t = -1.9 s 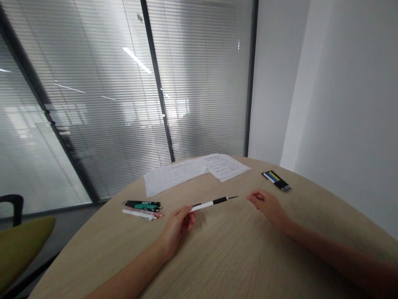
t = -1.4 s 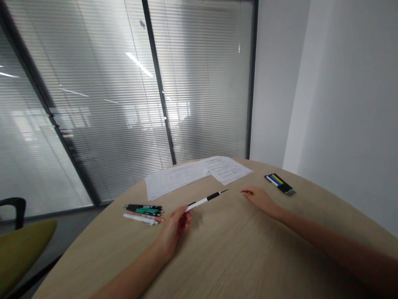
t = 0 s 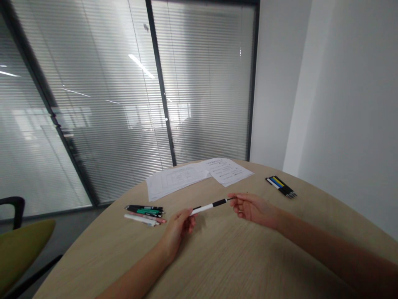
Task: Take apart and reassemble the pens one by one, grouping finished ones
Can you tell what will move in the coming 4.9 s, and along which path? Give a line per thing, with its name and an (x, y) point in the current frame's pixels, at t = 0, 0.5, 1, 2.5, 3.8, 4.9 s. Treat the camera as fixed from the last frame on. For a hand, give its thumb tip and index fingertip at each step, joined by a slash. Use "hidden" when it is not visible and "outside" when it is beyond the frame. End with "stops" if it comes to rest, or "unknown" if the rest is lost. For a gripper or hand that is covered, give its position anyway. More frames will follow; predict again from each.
right hand: (235, 196)/(230, 197) (235, 197)/(232, 199) (244, 194)/(242, 193) (244, 196)/(246, 197) (238, 205)/(230, 198) (238, 210)/(234, 212)

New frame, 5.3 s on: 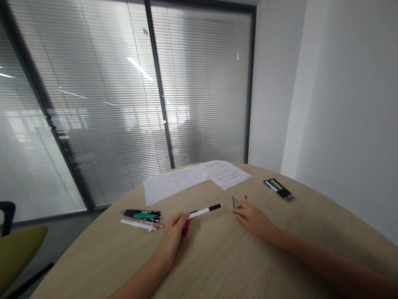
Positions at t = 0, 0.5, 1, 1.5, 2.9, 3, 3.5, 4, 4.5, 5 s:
white pen barrel: (202, 212) (206, 215) (215, 222) (213, 214) (202, 209) (202, 208) (202, 208) (193, 207) (190, 212) (189, 209)
black pen grip sleeve: (215, 208) (219, 211) (230, 220) (233, 210) (227, 202) (223, 201) (219, 205) stops
left hand: (192, 212)/(191, 227) (194, 214)/(193, 230) (202, 220)/(200, 235) (197, 215)/(196, 230) (190, 211)/(189, 222) (190, 211)/(190, 223) (189, 210)/(190, 224) (182, 207)/(181, 221) (182, 208)/(182, 216) (180, 204)/(180, 214)
right hand: (237, 215)/(232, 217) (239, 214)/(232, 213) (232, 223)/(226, 219) (236, 213)/(230, 211) (230, 201)/(224, 197) (226, 200)/(220, 194) (222, 205)/(215, 195) (241, 214)/(232, 202) (242, 213)/(234, 198) (240, 220)/(231, 216)

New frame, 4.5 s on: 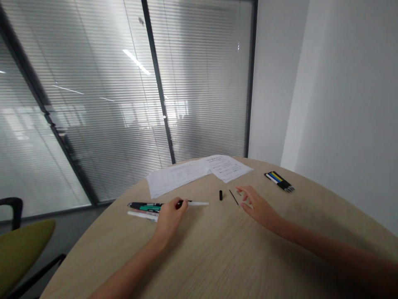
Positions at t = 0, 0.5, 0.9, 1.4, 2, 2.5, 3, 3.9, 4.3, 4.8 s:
white pen barrel: (193, 203) (193, 200) (204, 203) (223, 222) (221, 238) (218, 236) (219, 237) (216, 226) stops
small white pen plunger: hidden hidden (206, 200) (206, 200) (206, 200) (206, 200) (217, 201) (239, 204) (237, 217) (239, 219)
left hand: (186, 199)/(186, 207) (184, 196)/(184, 205) (192, 198)/(189, 213) (211, 225)/(213, 224) (211, 242)/(208, 242) (208, 242)/(206, 238) (212, 242)/(208, 238) (210, 232)/(207, 233) stops
right hand: (244, 203)/(235, 190) (242, 210)/(233, 207) (238, 220)/(230, 211) (239, 221)/(236, 223) (237, 240)/(229, 238) (235, 238)/(232, 239) unknown

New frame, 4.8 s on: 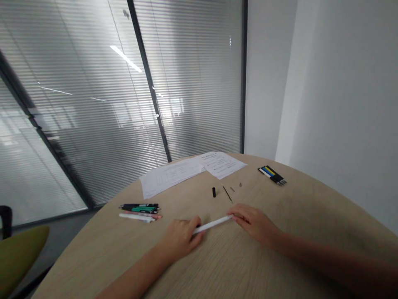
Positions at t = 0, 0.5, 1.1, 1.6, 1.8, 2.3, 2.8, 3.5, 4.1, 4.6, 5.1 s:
white pen barrel: (211, 224) (209, 221) (197, 207) (200, 204) (200, 206) (199, 210) (196, 209) (196, 207) (200, 211) (206, 215) (207, 216)
black pen grip sleeve: (214, 192) (214, 192) (214, 192) (214, 192) (214, 192) (214, 192) (214, 192) (214, 192) (228, 214) (226, 204) (223, 206)
thin black ink refill: (228, 194) (228, 194) (228, 194) (228, 194) (228, 194) (229, 199) (235, 197) (231, 197) (226, 198) stops
left hand: (201, 232)/(199, 229) (200, 228)/(198, 228) (193, 214)/(192, 217) (194, 211)/(195, 211) (194, 212)/(195, 211) (192, 215)/(194, 213) (189, 215)/(191, 213) (189, 214)/(191, 211) (193, 217)/(195, 215) (200, 221)/(201, 220) (200, 221)/(202, 220)
right hand: (234, 218)/(226, 217) (235, 220)/(225, 211) (236, 214)/(230, 212) (237, 204)/(232, 204) (235, 202)/(232, 200) (240, 202)/(235, 204) (247, 198)/(240, 197) (244, 200)/(236, 200) (233, 211)/(228, 213) (231, 205)/(232, 199) (229, 207)/(232, 202)

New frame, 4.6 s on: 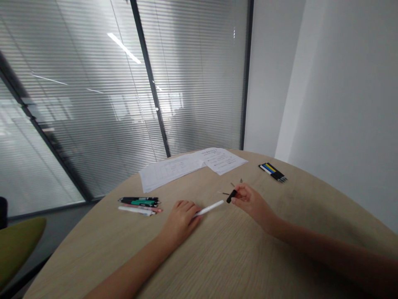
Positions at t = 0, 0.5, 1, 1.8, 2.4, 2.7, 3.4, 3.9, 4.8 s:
white pen barrel: (206, 209) (207, 211) (209, 210) (212, 222) (194, 204) (193, 205) (191, 201) (193, 203) (203, 212)
black pen grip sleeve: (231, 197) (229, 199) (228, 203) (224, 220) (206, 200) (205, 202) (202, 197) (205, 199) (215, 210)
thin black ink refill: (226, 194) (226, 194) (226, 194) (226, 194) (234, 195) (234, 197) (229, 196) (227, 198) (228, 207)
left hand: (200, 215)/(202, 214) (201, 216)/(202, 215) (200, 214)/(201, 213) (206, 223)/(207, 223) (190, 208)/(191, 207) (188, 208)/(190, 206) (186, 205)/(188, 203) (188, 206)/(190, 205) (196, 214)/(200, 213)
right hand: (231, 200)/(233, 194) (230, 202)/(233, 197) (229, 209)/(229, 204) (226, 223)/(228, 223) (241, 199)/(244, 201) (247, 197)/(246, 200) (240, 200)/(240, 201) (240, 200)/(239, 202) (233, 209)/(224, 205)

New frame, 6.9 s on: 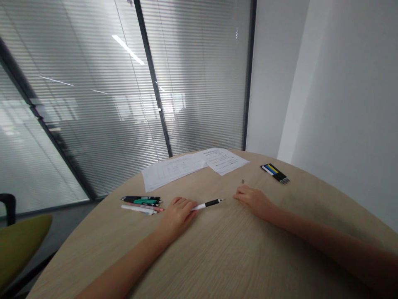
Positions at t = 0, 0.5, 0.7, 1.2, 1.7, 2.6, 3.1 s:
small metal pen spring: (233, 197) (227, 197) (228, 196) (226, 199) (226, 200) (227, 205) (226, 201)
right hand: (237, 199)/(235, 202) (232, 198)/(230, 196) (233, 198)/(231, 196) (230, 200)/(229, 200) (230, 200)/(229, 201) (227, 209)/(226, 207) (232, 195)/(229, 190)

